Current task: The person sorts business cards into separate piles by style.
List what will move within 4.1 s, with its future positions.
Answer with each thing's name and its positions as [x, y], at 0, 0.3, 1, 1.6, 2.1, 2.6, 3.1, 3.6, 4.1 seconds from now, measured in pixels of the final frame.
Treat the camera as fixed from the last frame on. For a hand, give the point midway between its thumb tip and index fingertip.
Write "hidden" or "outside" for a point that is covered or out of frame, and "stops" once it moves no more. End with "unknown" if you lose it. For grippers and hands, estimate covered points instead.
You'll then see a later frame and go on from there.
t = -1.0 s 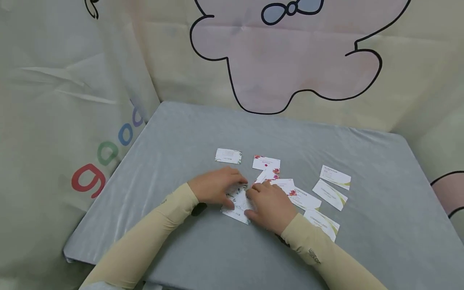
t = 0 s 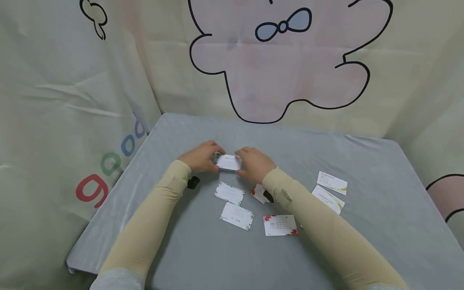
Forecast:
green leaf-bordered business card: [237, 216] [237, 216] [237, 216] [230, 197] [223, 163] [226, 164] [226, 164] hidden hidden
green leaf-bordered business card: [229, 193] [229, 193] [229, 193] [229, 193] [229, 193] [229, 193] [225, 191] [223, 163] [230, 164]
left hand: [225, 164] [221, 164] [229, 191] [226, 196] [220, 163] [225, 174] [224, 190] [223, 163] [231, 166]
right hand: [240, 165] [233, 166] [241, 202] [242, 202] [234, 164] [235, 174] [238, 195] [234, 163] [246, 166]

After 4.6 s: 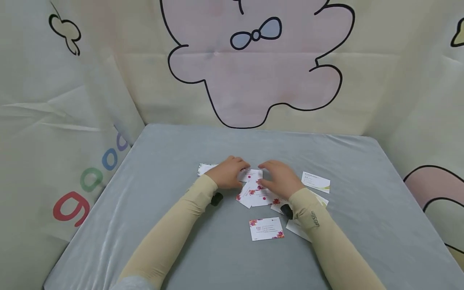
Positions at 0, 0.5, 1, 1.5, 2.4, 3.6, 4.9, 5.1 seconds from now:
red floral business card: [262, 197] [262, 197] [262, 197] [261, 195] [249, 171] [251, 170] hidden hidden
red floral business card: [245, 196] [245, 196] [245, 196] [245, 196] [245, 196] [248, 191] [248, 170] [248, 170]
left hand: [250, 177] [251, 172] [263, 197] [256, 199] [246, 171] [246, 192] [258, 213] [262, 235]
right hand: [263, 175] [261, 174] [269, 192] [268, 194] [258, 172] [258, 191] [272, 208] [273, 227]

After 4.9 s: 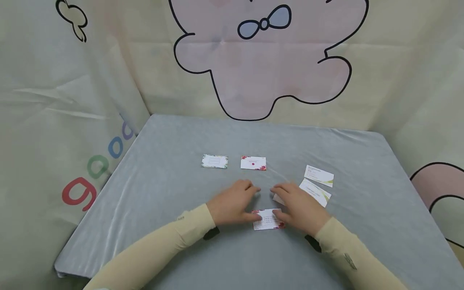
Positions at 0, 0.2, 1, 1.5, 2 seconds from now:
red floral business card: [268, 219] [267, 220] [256, 170] [252, 162] [264, 167]
left hand: [262, 205] [266, 227] [254, 174] [250, 164] [272, 167]
right hand: [276, 201] [277, 220] [264, 173] [260, 164] [289, 165]

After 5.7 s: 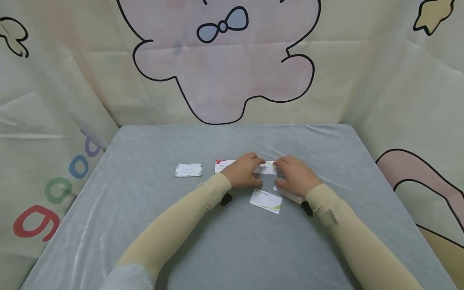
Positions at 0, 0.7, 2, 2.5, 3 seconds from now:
yellow-striped business card: [266, 201] [265, 201] [266, 164] stops
left hand: [266, 174] [261, 201] [276, 180] [290, 189] [284, 187]
right hand: [278, 175] [277, 205] [288, 183] [301, 197] [296, 191]

